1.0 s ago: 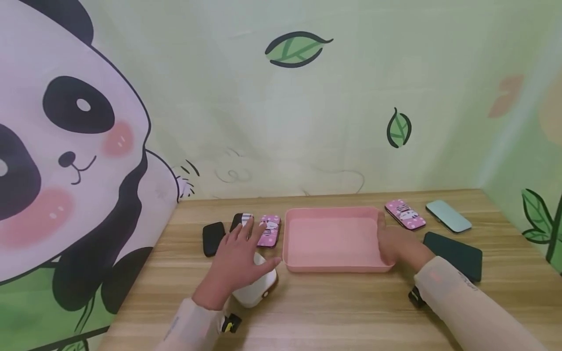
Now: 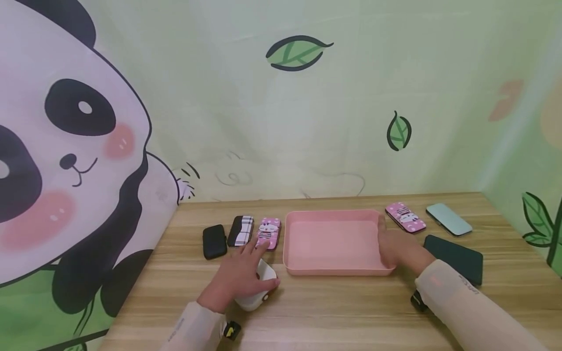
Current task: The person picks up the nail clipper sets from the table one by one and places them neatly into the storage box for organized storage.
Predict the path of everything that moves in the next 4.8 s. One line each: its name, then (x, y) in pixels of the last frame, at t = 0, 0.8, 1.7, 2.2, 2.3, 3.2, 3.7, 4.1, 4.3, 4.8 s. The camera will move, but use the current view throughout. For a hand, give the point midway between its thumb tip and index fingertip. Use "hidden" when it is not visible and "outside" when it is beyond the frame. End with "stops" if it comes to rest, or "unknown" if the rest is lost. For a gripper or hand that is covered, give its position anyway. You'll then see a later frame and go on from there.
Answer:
white square case with brown label: (254, 283) (254, 282) (254, 281) (253, 279) (253, 277) (265, 252) (278, 243) (285, 239) (292, 235) (306, 231)
left hand: (272, 253) (272, 264) (267, 266) (266, 266) (266, 264) (276, 243) (287, 234) (295, 232) (300, 228) (313, 225)

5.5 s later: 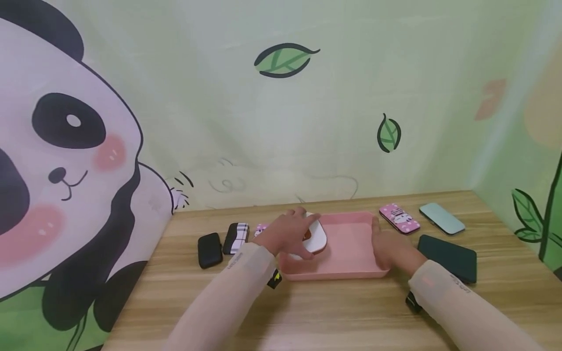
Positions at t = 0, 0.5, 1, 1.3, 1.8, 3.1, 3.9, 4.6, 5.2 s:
left hand: (313, 231) (312, 236) (311, 237) (313, 238) (313, 238) (308, 238) (306, 237) (291, 224) (275, 219)

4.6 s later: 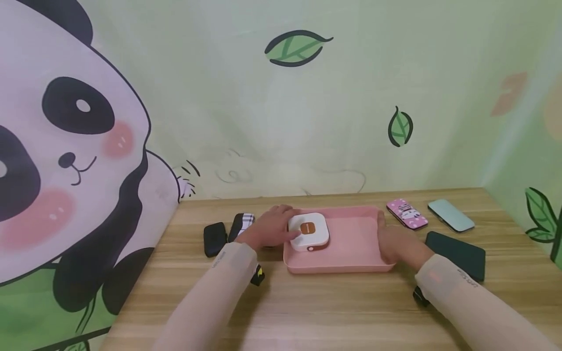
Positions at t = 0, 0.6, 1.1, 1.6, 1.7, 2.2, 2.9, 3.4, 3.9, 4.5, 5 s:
pink cartoon nail clipper case: (269, 230) (269, 230) (269, 230) (270, 230) (270, 231) (271, 231) (271, 230) (270, 231) (269, 226) (267, 219) (277, 215)
left hand: (296, 217) (281, 212) (278, 217) (276, 222) (276, 222) (277, 224) (276, 226) (273, 226) (272, 221) (270, 214) (282, 209)

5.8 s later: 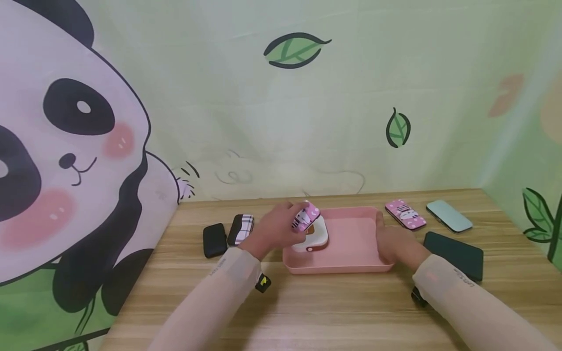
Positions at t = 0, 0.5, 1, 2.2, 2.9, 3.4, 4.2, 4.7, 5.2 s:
pink cartoon nail clipper case: (302, 219) (315, 231) (325, 243) (322, 252) (316, 254) (315, 257) stops
left hand: (301, 215) (314, 228) (323, 237) (319, 247) (310, 251) (310, 254) (308, 253) stops

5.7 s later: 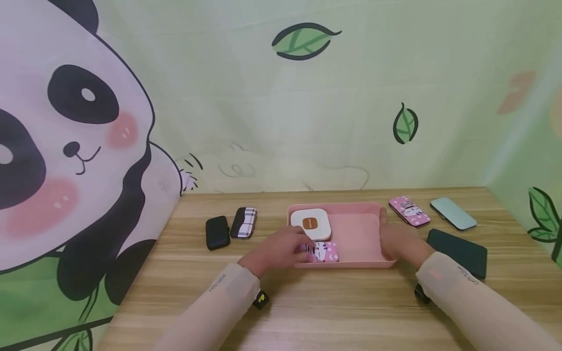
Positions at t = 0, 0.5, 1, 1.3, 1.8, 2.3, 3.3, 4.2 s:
black and white plaid case: (243, 222) (243, 222) (243, 222) (243, 222) (245, 222) (245, 222) (247, 221) (260, 214)
left hand: (308, 246) (298, 229) (280, 213) (267, 210) (253, 211) (253, 212) (251, 212) (266, 205)

